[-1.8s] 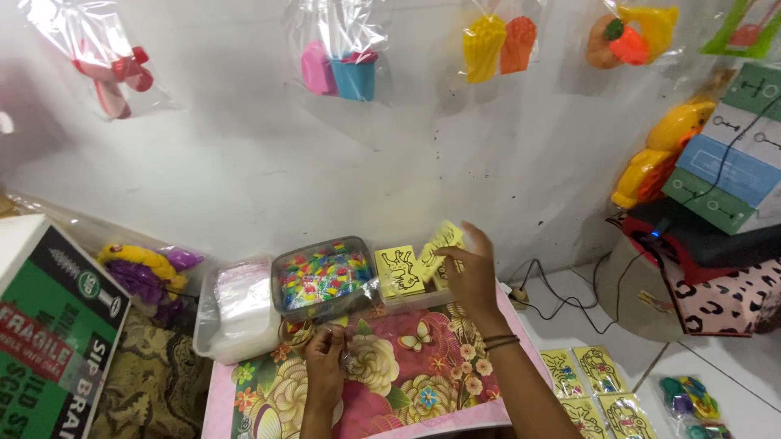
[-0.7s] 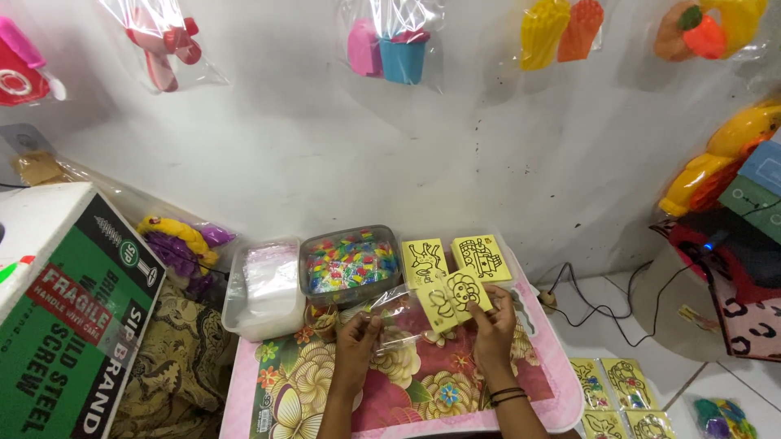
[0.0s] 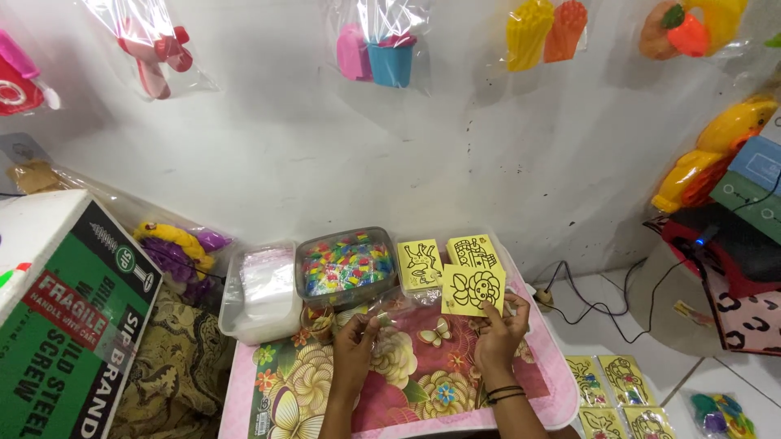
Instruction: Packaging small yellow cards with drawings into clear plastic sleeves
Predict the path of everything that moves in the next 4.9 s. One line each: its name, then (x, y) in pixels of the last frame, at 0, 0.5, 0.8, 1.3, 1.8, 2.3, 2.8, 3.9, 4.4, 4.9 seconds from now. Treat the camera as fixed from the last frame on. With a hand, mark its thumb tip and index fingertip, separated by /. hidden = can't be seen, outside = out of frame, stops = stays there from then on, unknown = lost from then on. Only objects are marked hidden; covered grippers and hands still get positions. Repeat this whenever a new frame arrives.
yellow card with flower drawing: (472, 290) (462, 300) (456, 301) (438, 304) (425, 309) (405, 317) (402, 320) (392, 323) stops
clear plastic sleeve: (397, 311) (400, 320) (403, 320) (407, 320) (409, 316) (410, 317) (410, 319) (405, 322) stops
left hand: (375, 318)/(377, 334) (374, 317)/(378, 328) (384, 322)/(388, 328) (389, 326)/(393, 331) (390, 326)/(393, 329) (390, 328)/(389, 314) (394, 331)/(388, 314) (387, 326)/(381, 308) (382, 323)/(382, 312) (378, 324)/(376, 309)
right hand: (484, 303)/(504, 300) (478, 306)/(494, 296) (472, 308)/(484, 290) (448, 309)/(465, 294) (448, 308)/(447, 311) (439, 316)/(435, 306) (434, 318)/(434, 306) (436, 323)/(423, 309) (442, 319)/(436, 336) (461, 308)/(445, 306)

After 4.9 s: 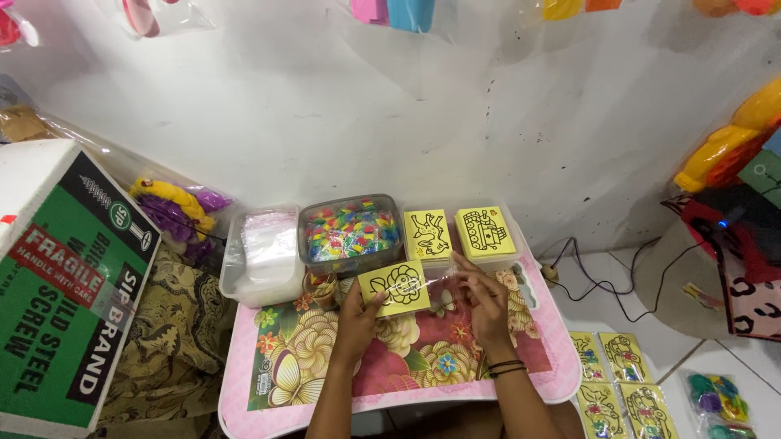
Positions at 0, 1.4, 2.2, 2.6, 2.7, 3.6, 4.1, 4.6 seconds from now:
left hand: (384, 292)/(382, 277) (383, 292)/(382, 277) (379, 288)/(384, 275) (379, 286)/(384, 275) (379, 287)/(384, 275) (372, 286)/(370, 266) (380, 288)/(382, 272) (377, 285)/(379, 272)
right hand: (470, 279)/(453, 277) (460, 291)/(443, 298) (449, 301)/(438, 313) (451, 300)/(439, 314) (451, 301)/(439, 314) (448, 298)/(447, 321) (449, 298)/(439, 312) (449, 298)/(441, 313)

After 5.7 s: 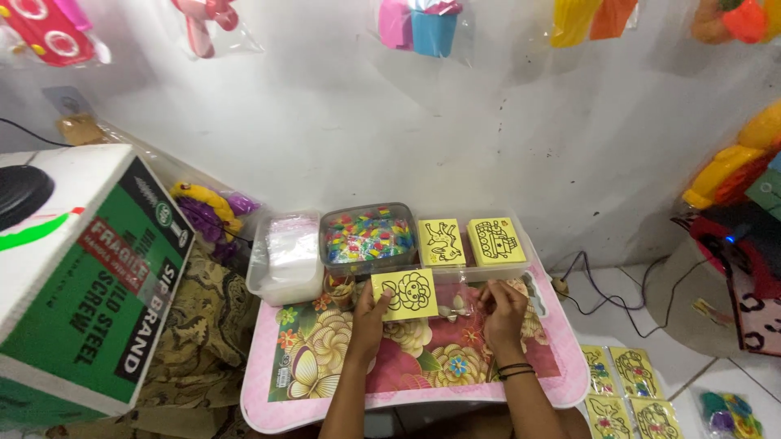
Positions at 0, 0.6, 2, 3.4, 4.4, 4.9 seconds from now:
yellow card with flower drawing: (404, 295) (406, 292) (404, 292) (410, 297) (412, 305) (417, 308)
clear plastic sleeve: (421, 294) (420, 292) (419, 291) (425, 296) (425, 304) (431, 307)
small multicolored strip packet: hidden hidden (466, 252) (421, 295) stops
left hand: (388, 289)/(387, 272) (390, 285)/(393, 274) (389, 286)/(391, 273) (395, 291)/(398, 275) (405, 296)/(406, 293) (411, 301)/(413, 294)
right hand: (490, 279)/(483, 301) (402, 236)/(395, 237) (484, 257)/(487, 257) (441, 289)/(456, 277) (430, 292)/(426, 293) (429, 299)/(428, 294)

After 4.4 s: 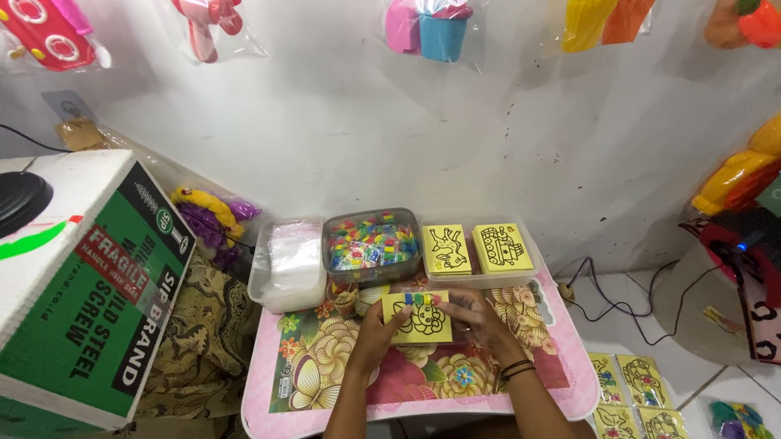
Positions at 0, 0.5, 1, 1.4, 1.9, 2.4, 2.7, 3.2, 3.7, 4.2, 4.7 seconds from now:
left hand: (410, 308)/(411, 304) (417, 313)/(418, 305) (419, 317)/(420, 312) (421, 318)/(423, 314) (416, 313)/(420, 311) (413, 310)/(416, 307) (415, 310)/(418, 307) (415, 311)/(418, 311) (415, 311)/(418, 311) stops
right hand: (436, 304)/(431, 304) (435, 311)/(434, 305) (437, 311)/(436, 307) (436, 309)/(443, 309) (440, 307)/(438, 307) (437, 305)/(446, 314) (437, 305)/(447, 312) (439, 303)/(450, 315) (439, 306)/(450, 311) (432, 311)/(439, 310) (430, 308)/(437, 308)

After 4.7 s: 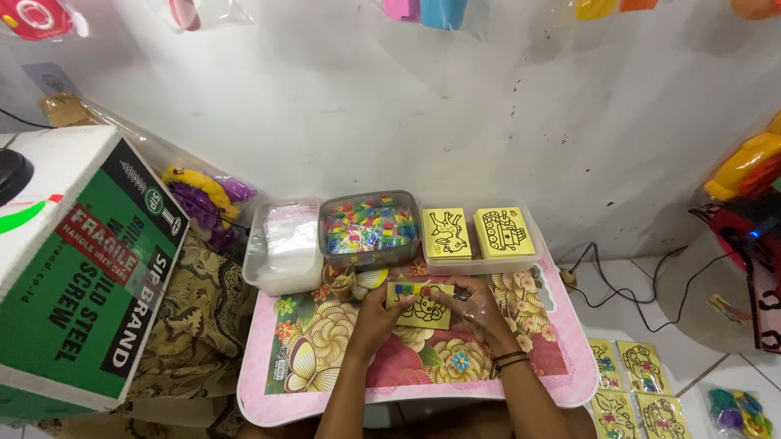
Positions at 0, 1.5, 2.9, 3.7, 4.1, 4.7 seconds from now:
left hand: (418, 300)/(420, 291) (415, 296)/(417, 297) (410, 288)/(407, 306) (412, 290)/(410, 307) (400, 284)/(406, 298) (397, 280)/(411, 290)
right hand: (428, 294)/(435, 293) (432, 295)/(429, 285) (431, 289)/(427, 282) (431, 289)/(434, 293) (448, 292)/(451, 281) (438, 290)/(441, 287)

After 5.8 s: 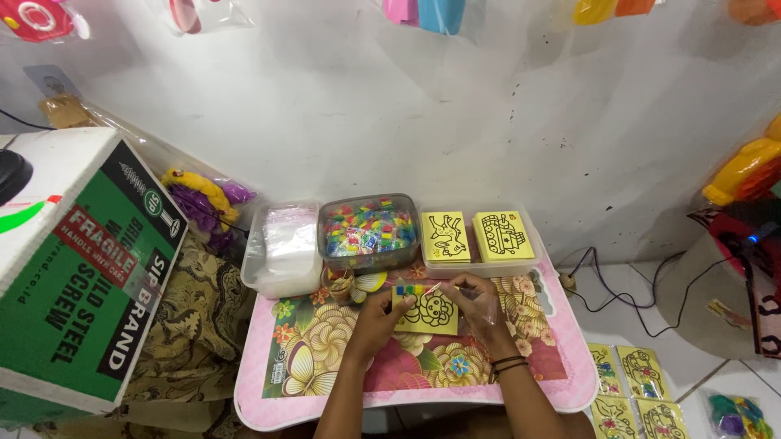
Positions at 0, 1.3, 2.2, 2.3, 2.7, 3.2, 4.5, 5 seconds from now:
yellow card with flower drawing: (425, 310) (415, 294) (418, 304) (417, 305) (417, 308) (418, 308) (415, 308) (411, 298)
clear plastic sleeve: (439, 309) (429, 290) (427, 300) (426, 301) (422, 307) (424, 308) (420, 307) (419, 297)
small multicolored strip packet: (412, 290) (400, 278) hidden hidden hidden hidden hidden (397, 282)
thin wooden stick: hidden hidden hidden hidden hidden hidden (345, 265) (398, 257)
left hand: (413, 297)/(416, 305) (400, 287)/(407, 289) (401, 296)/(405, 281) (401, 297)/(405, 281) (400, 293)/(403, 280) (401, 293)/(403, 307) (401, 295)/(400, 310) (398, 290)/(404, 289)
right hand: (441, 287)/(447, 297) (497, 271)/(491, 296) (356, 290)/(349, 284) (355, 291)/(349, 284) (348, 284)/(345, 284) (350, 274)/(346, 274) (348, 274)/(344, 273) (399, 253)/(399, 257)

